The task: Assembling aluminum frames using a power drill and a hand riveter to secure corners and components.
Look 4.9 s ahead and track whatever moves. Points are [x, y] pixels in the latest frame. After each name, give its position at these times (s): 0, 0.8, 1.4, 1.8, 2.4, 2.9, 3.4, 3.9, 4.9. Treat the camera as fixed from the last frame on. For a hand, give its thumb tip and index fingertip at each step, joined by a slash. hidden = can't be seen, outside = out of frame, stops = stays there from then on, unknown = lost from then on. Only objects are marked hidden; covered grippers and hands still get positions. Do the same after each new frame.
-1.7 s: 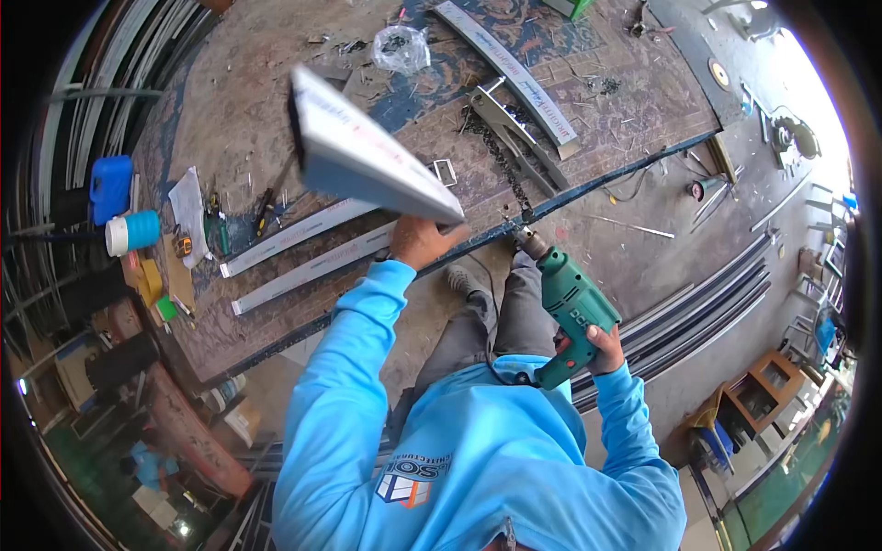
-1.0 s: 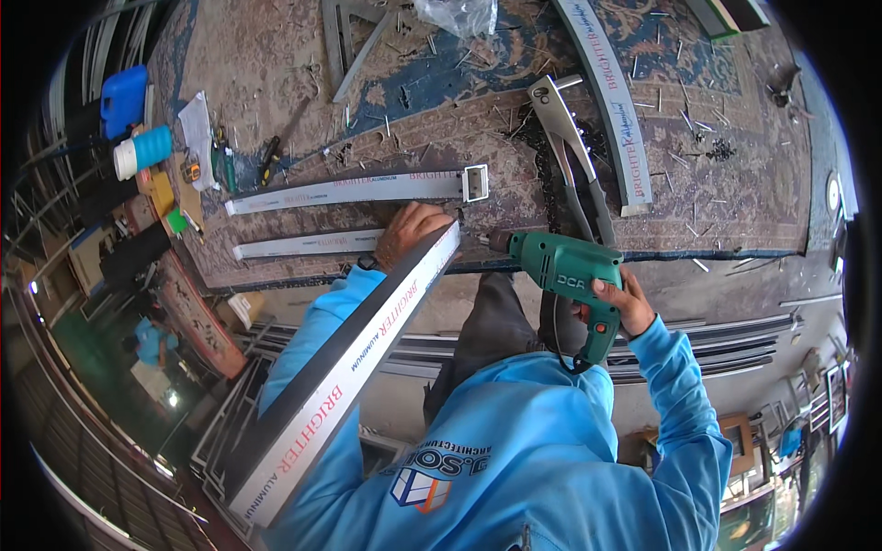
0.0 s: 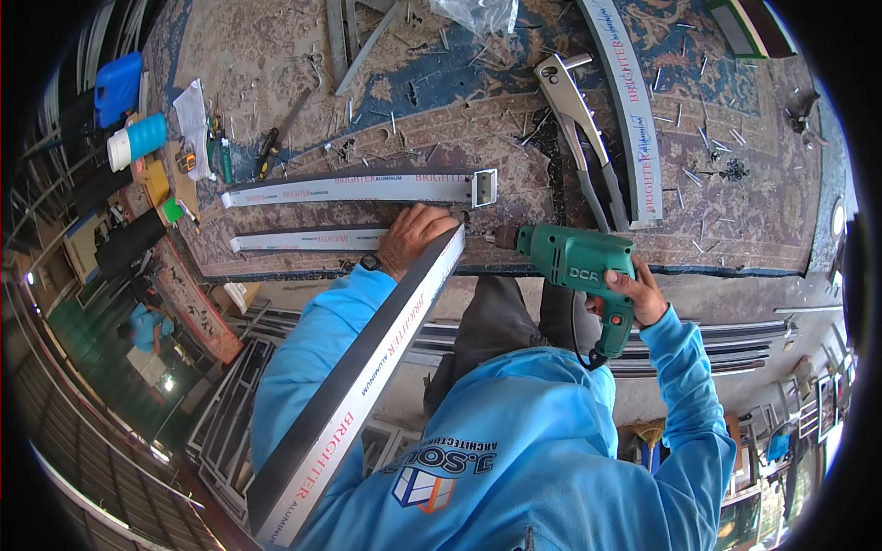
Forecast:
short aluminum tube with printed film: [369, 358] [377, 352] [375, 361] [375, 362] [375, 360] [387, 349] stops
right hand: [612, 274]/[600, 259] [603, 268]/[594, 256] [618, 269]/[588, 272] [618, 272]/[590, 267] [606, 271]/[598, 260] [603, 275]/[594, 264] [601, 275]/[592, 263] [599, 273]/[592, 261] [586, 296]/[589, 270]

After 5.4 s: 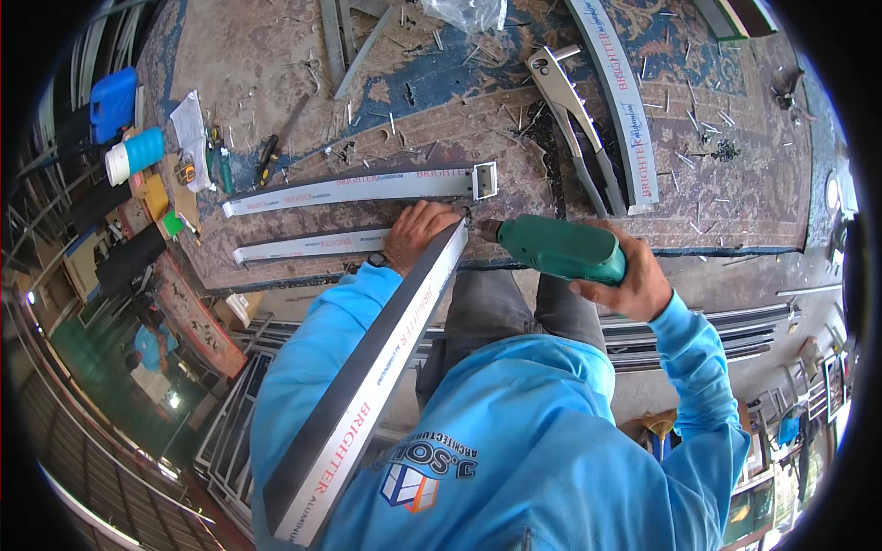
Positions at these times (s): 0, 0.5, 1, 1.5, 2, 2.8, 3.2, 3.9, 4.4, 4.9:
green power drill: [558, 248] [666, 262] [725, 169] stops
hand riveter: [572, 123] [572, 123] [572, 123] [489, 90] [238, 175] [348, 133] [652, 188] [509, 277] [510, 269] [491, 231]
short aluminum tube with printed film: [375, 361] [363, 366] [340, 419] [340, 419] [340, 419] [340, 419] [340, 419] [337, 351] [346, 356] [350, 342]
left hand: [463, 246]/[457, 216] [463, 241]/[458, 214] [365, 161]/[354, 146] [505, 104]/[519, 94] [249, 197]/[239, 181] [320, 168]/[333, 102] [349, 199]/[355, 170] [457, 239]/[459, 217] [460, 237]/[460, 210] [468, 239]/[467, 217]
right hand: [583, 288]/[583, 230] [695, 286]/[676, 254] [705, 194]/[723, 192] [502, 72]/[517, 65] [501, 51]/[512, 48] [364, 87]/[381, 100] [641, 220]/[610, 192] [505, 249]/[494, 249] [495, 240]/[496, 250] [483, 273]/[481, 254]

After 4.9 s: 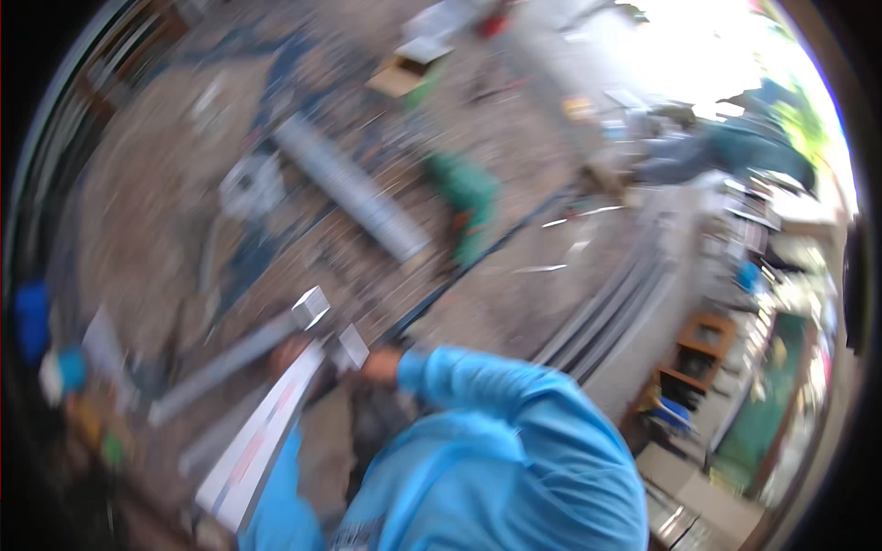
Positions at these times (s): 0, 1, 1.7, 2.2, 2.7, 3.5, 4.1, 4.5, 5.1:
green power drill: [466, 193] [466, 193] [466, 193] [461, 179] [459, 175] [420, 322] [414, 322] [415, 327] [404, 339]
hand riveter: [350, 350] [349, 355] [459, 266] [325, 220] stops
short aluminum tube with printed film: [262, 434] [284, 404] [287, 376] [286, 453] [300, 468] [304, 458] [308, 452] [316, 450] [321, 449]
left hand: [330, 359]/[318, 341] [328, 370]/[314, 351] [331, 353]/[316, 335] [333, 366]/[313, 346] [340, 371]/[325, 352] stops
right hand: [358, 380]/[351, 369] [356, 381]/[364, 391] [488, 294]/[493, 283] [456, 181]/[494, 158] [463, 193]/[468, 195] [437, 325]/[433, 311] [433, 329]/[430, 316] [439, 344]/[428, 324] [436, 360]/[418, 321]

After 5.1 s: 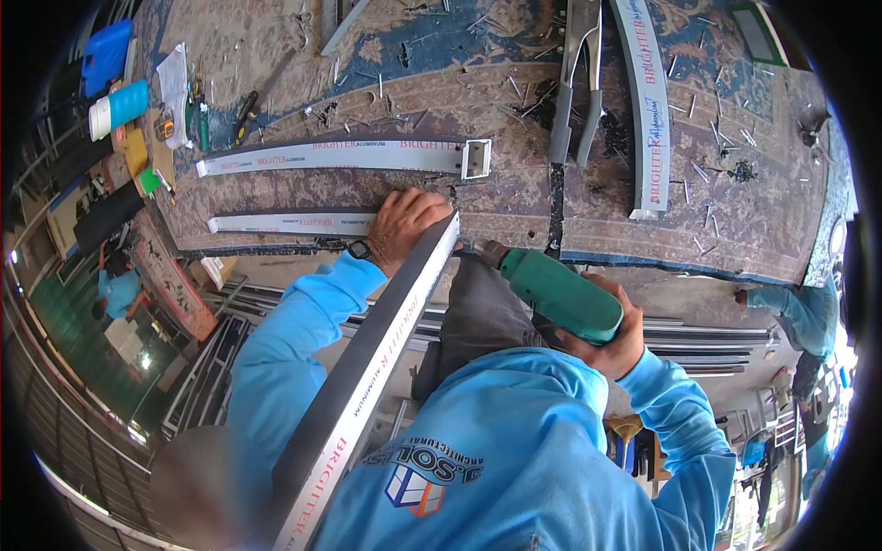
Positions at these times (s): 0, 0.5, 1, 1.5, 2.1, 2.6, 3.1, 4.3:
green power drill: [560, 293] [586, 237] [758, 220] [768, 203] stops
hand riveter: [579, 76] [579, 76] [579, 76] [581, 69] [619, 91] [622, 343] [573, 220] [404, 313]
short aluminum tube with printed film: [372, 369] [374, 354] [337, 415] [316, 458] stops
left hand: [453, 243]/[451, 210] [445, 236]/[445, 207] [425, 230]/[429, 200] [331, 84]/[330, 80] [391, 13]/[390, 5] outside [417, 41]/[423, 31] [326, 48]/[362, 46]
right hand: [565, 336]/[585, 277] [586, 259]/[591, 232] [773, 243]/[738, 222] [588, 129]/[614, 109] [627, 143]/[643, 154] [571, 355]/[602, 358] [570, 276]/[603, 269] [519, 325]/[566, 308]

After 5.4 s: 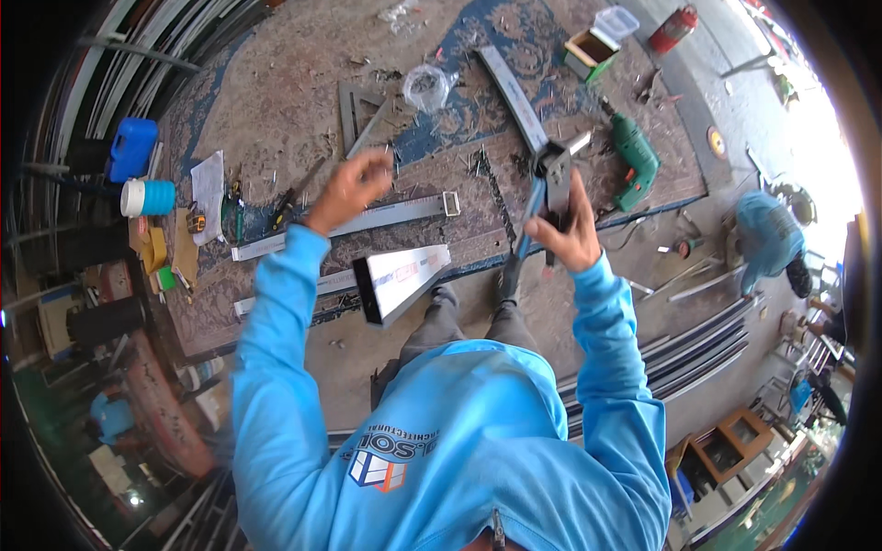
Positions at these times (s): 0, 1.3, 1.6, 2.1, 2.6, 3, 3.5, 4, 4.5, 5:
hand riveter: [549, 193] [487, 295] [484, 291] [493, 290] [479, 295] [553, 303] [511, 181] [503, 157] stops
short aluminum tube with printed film: [400, 280] [375, 338] [382, 332] [395, 317] [404, 311] [423, 243] [352, 242] [84, 278] [129, 294] [179, 324]
long aluminum bar with end brackets: [335, 282] [335, 282] [335, 282] [335, 282] [335, 282] [335, 282] [305, 285] [224, 323] [324, 278] [369, 273]
left hand: [393, 179]/[395, 158] [444, 268]/[442, 248] [444, 267]/[443, 246] [442, 265]/[440, 248] [442, 262]/[442, 245] [446, 264]/[442, 234] [440, 251]/[426, 217] [48, 256]/[47, 279] [192, 279]/[186, 289] [231, 298]/[233, 305]
right hand: [526, 227]/[544, 172] [473, 282]/[468, 294] [464, 291]/[464, 296] [522, 325]/[518, 310] [478, 321]/[463, 324] [555, 332]/[566, 334] [542, 167]/[539, 178] [413, 256]/[414, 219] [404, 271]/[389, 242] [547, 175]/[577, 153]

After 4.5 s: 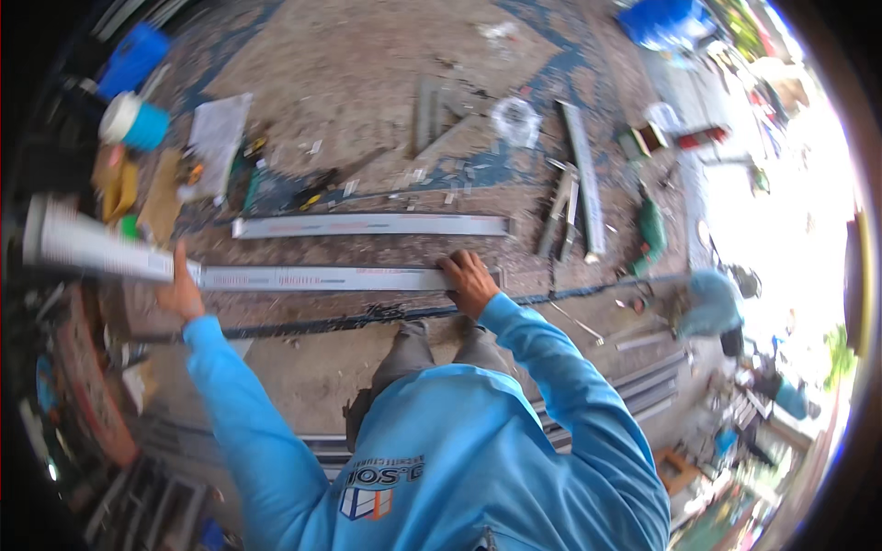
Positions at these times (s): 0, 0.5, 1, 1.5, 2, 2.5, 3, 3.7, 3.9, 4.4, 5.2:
green power drill: [649, 231] [649, 231] [649, 231] [646, 222] [631, 227] [414, 279] [419, 277] [421, 281] [420, 278] [425, 286] [426, 287]
short aluminum tube with printed film: [96, 245] [154, 301] [174, 295] stops
long aluminum bar with end brackets: [338, 278] [373, 280] stops
short aluminum tube with blue handwriting: [584, 176] [583, 169] [604, 191] [741, 331] [692, 320] [614, 295] [601, 312] [595, 310] [607, 316] [598, 309] [596, 307]
left hand: [182, 245]/[166, 254] [221, 278]/[215, 287] [517, 286]/[509, 265] [647, 267]/[639, 223] [612, 272]/[618, 216] [400, 319]/[399, 300] [411, 315]/[413, 293] [410, 317]/[413, 297] [408, 315]/[413, 295] [409, 324]/[415, 305] [410, 320]/[414, 304]
right hand: [448, 291]/[441, 259] [584, 232]/[612, 220] [594, 236]/[593, 233] [689, 322]/[691, 310] [608, 330]/[627, 306] [503, 295]/[523, 260] [506, 298]/[527, 261] [511, 298]/[519, 265] [515, 298]/[516, 272] [509, 292]/[516, 260] [515, 285]/[520, 264]

